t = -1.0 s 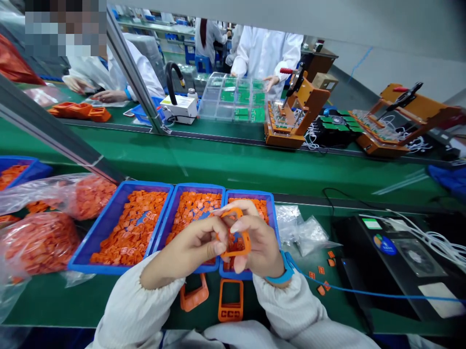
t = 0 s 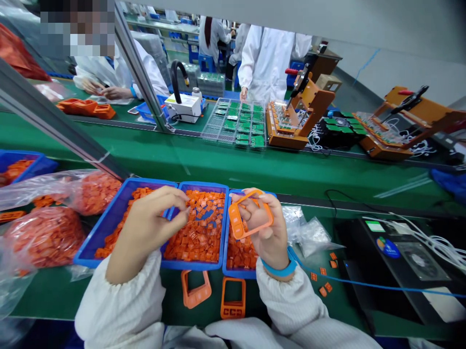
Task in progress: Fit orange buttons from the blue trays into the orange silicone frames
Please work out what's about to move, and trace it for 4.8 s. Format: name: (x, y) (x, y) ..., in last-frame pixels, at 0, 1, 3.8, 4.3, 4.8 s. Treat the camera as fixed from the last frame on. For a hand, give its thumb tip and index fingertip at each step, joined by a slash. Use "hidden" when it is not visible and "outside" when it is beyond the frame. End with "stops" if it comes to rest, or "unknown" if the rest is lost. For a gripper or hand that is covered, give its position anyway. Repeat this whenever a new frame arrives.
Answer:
orange silicone frame: (250, 215) (197, 304) (198, 289) stops
orange silicone frame: (233, 297) (233, 297) (232, 220) (253, 215) (257, 222)
left hand: (183, 208)/(182, 216) (202, 327)/(204, 328) (147, 224)/(147, 223) (211, 227)/(209, 225) (229, 218)/(235, 211)
right hand: (263, 232)/(258, 201) (254, 245)/(229, 230) (238, 259)/(231, 217) (251, 226)/(275, 209) (246, 219)/(272, 211)

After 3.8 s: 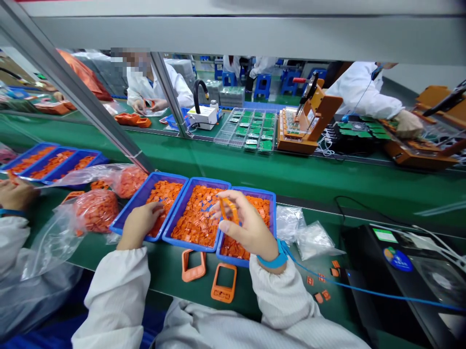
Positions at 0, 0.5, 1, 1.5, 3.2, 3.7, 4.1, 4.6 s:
orange silicone frame: (229, 211) (249, 209) (253, 216) (247, 222) (260, 208) (256, 209) (249, 212) (244, 212)
left hand: (162, 209)/(163, 209) (204, 206)/(204, 206) (217, 199)/(224, 196) (223, 195)/(223, 199) (212, 221)/(213, 220) (218, 204)/(222, 205) (215, 205)/(218, 198) (222, 209)/(224, 212)
right hand: (215, 226)/(217, 197) (230, 204)/(254, 194) (230, 201)/(251, 196) (210, 218)/(238, 203) (243, 207)/(261, 185) (232, 202)/(251, 185) (224, 203)/(241, 185) (248, 188)/(234, 183)

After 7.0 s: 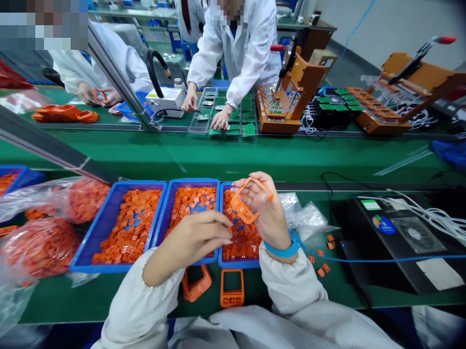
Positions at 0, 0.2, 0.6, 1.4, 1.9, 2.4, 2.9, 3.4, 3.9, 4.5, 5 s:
orange silicone frame: (251, 199) (243, 201) (230, 210) (211, 217) (217, 225) (196, 293) (193, 286) (192, 281) stops
orange silicone frame: (232, 288) (232, 288) (232, 288) (232, 288) (232, 288) (232, 288) (232, 288) (232, 288) (232, 288) (229, 304) (225, 255)
small orange button: (230, 231) (222, 224) (227, 222) hidden hidden hidden hidden hidden hidden hidden hidden
left hand: (231, 237)/(232, 240) (220, 232)/(223, 237) (225, 233)/(228, 230) (204, 224)/(205, 220) (207, 252)/(217, 237) (199, 310)/(205, 308) (204, 296)/(205, 288) (201, 289)/(205, 277) (216, 308)/(220, 297) (227, 328)/(233, 318) (146, 241)/(148, 237)
right hand: (263, 192)/(250, 177) (255, 204)/(243, 180) (245, 216)/(236, 193) (209, 224)/(218, 210) (214, 230)/(218, 206) (206, 313)/(183, 238) (230, 257)/(208, 233) (237, 244)/(215, 228) (234, 244)/(214, 227) (226, 260)/(206, 230) (207, 263)/(194, 237)

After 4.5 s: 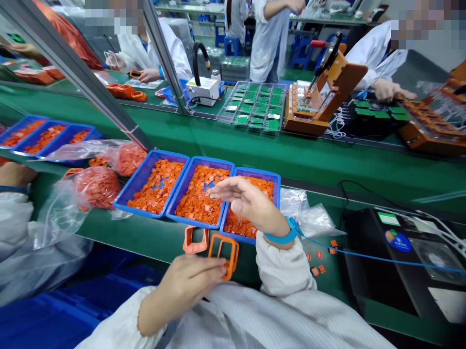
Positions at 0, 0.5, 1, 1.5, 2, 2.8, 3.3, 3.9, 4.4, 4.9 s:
orange silicone frame: (222, 257) (228, 209) (228, 204) (236, 191) (238, 184) (239, 190) (240, 185) (243, 184) stops
left hand: (217, 273)/(223, 269) (168, 195)/(170, 193) (164, 188)/(168, 185) (195, 171)/(191, 172) (211, 173)/(211, 171) (230, 189)/(232, 178) (210, 202)/(217, 197) (216, 201)/(212, 207) (218, 197)/(220, 203) (219, 187)/(227, 188)
right hand: (227, 207)/(216, 188) (213, 207)/(206, 190) (215, 200)/(212, 181) (228, 179)/(231, 168) (233, 174)/(238, 165) (235, 178)/(231, 179) (236, 177)/(239, 170) (239, 175)/(243, 168) stops

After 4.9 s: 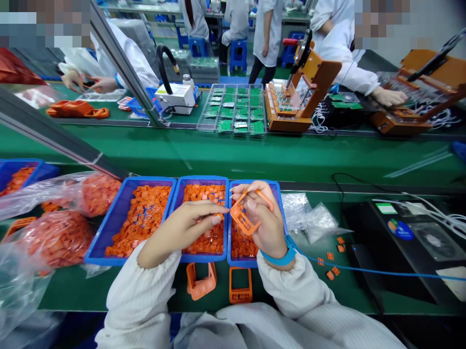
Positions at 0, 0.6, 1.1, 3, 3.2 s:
orange silicone frame: (250, 210) (247, 212) (236, 220) (278, 212) (280, 212)
small orange button: (226, 210) (224, 224) hidden hidden hidden
left hand: (220, 217)/(229, 214) (225, 221)/(229, 221) (232, 227)/(236, 230) (246, 242)/(242, 244) (245, 243)/(241, 244)
right hand: (245, 201)/(250, 192) (241, 201)/(244, 194) (237, 200)/(222, 199) (287, 189)/(271, 188) (290, 189)/(273, 188)

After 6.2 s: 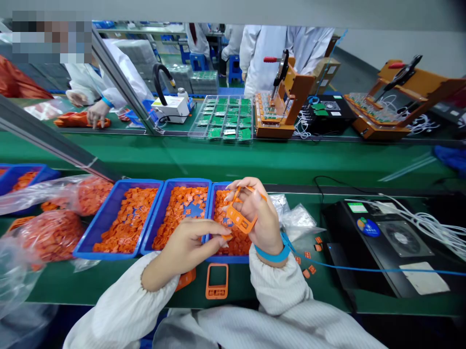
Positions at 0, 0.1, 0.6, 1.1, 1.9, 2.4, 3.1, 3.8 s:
orange silicone frame: (245, 208) (244, 208) (240, 210) (237, 210) (230, 210) (219, 216) (177, 280) (180, 272)
small orange button: (227, 237) (225, 236) (224, 233) (224, 226) hidden hidden hidden hidden
left hand: (223, 236)/(231, 236) (220, 236)/(230, 236) (224, 246)/(230, 230) (226, 231)/(227, 221) (229, 221)/(233, 224) (221, 226)/(225, 233) (179, 299)/(185, 292) (218, 295)/(224, 293)
right hand: (252, 188)/(240, 187) (251, 189)/(238, 188) (247, 190)/(235, 188) (247, 193)/(233, 190) (238, 190)/(214, 194) (222, 195)/(203, 207) (231, 182)/(215, 191) (232, 185)/(218, 194)

